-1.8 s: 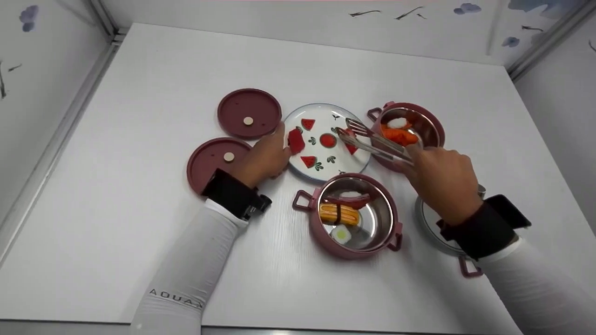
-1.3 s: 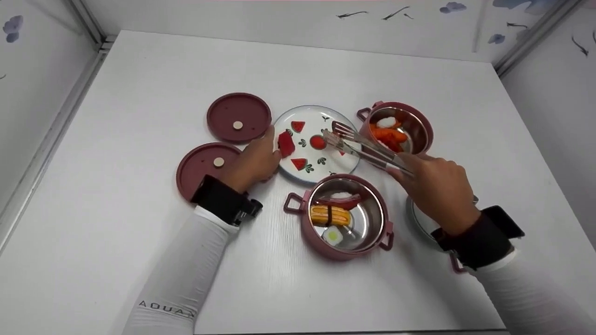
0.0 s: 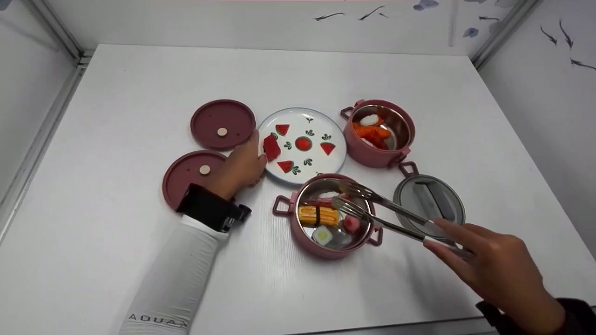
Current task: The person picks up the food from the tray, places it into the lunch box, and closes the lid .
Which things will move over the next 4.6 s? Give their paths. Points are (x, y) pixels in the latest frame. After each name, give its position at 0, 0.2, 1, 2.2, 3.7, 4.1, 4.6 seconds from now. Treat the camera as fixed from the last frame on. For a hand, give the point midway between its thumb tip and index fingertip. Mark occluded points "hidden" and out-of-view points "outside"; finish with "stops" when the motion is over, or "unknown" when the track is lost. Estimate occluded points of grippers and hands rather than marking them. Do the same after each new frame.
metal tongs: (405, 220) (395, 210) (333, 154) (333, 154) (398, 216) (406, 230) (429, 188)
red meat slice: (271, 147) (271, 147) (271, 147) (274, 140) (328, 182) (336, 196) (336, 210)
right hand: (434, 237) (421, 224) (344, 164) (343, 165) (430, 232) (438, 248) (455, 205)

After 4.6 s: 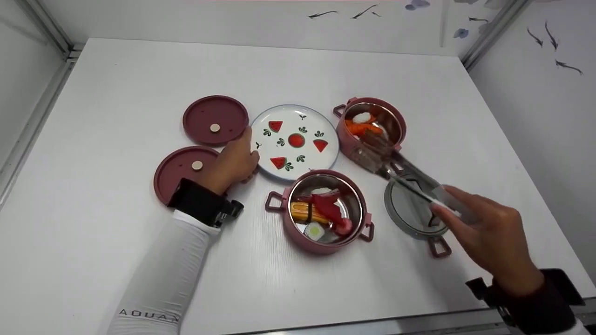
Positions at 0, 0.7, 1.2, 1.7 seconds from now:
metal tongs: (419, 183) (449, 136) (436, 136) (433, 135)
left hand: (259, 138) (259, 138) (257, 136) (203, 118)
right hand: (443, 201) (461, 146) (448, 151) (444, 150)

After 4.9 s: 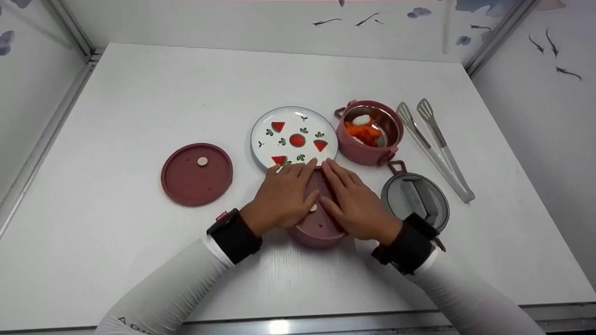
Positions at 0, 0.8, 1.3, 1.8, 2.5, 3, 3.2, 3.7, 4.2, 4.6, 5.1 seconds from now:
maroon inner lid with white valve: (319, 205) (306, 205) (312, 207) stops
maroon inner lid with white valve: (197, 174) (199, 175) (205, 171) (258, 136) (344, 116) (371, 118) stops
pink lunch box tier with sushi: (318, 213) (305, 212) (310, 213) stops
left hand: (321, 177) (205, 147) (193, 149) (242, 115) (327, 98) (354, 111) (357, 110) (366, 111) stops
right hand: (326, 182) (313, 183) (310, 175) (321, 140) (373, 108) (398, 112) (401, 116) (381, 106) (378, 108) (375, 110) (380, 106)

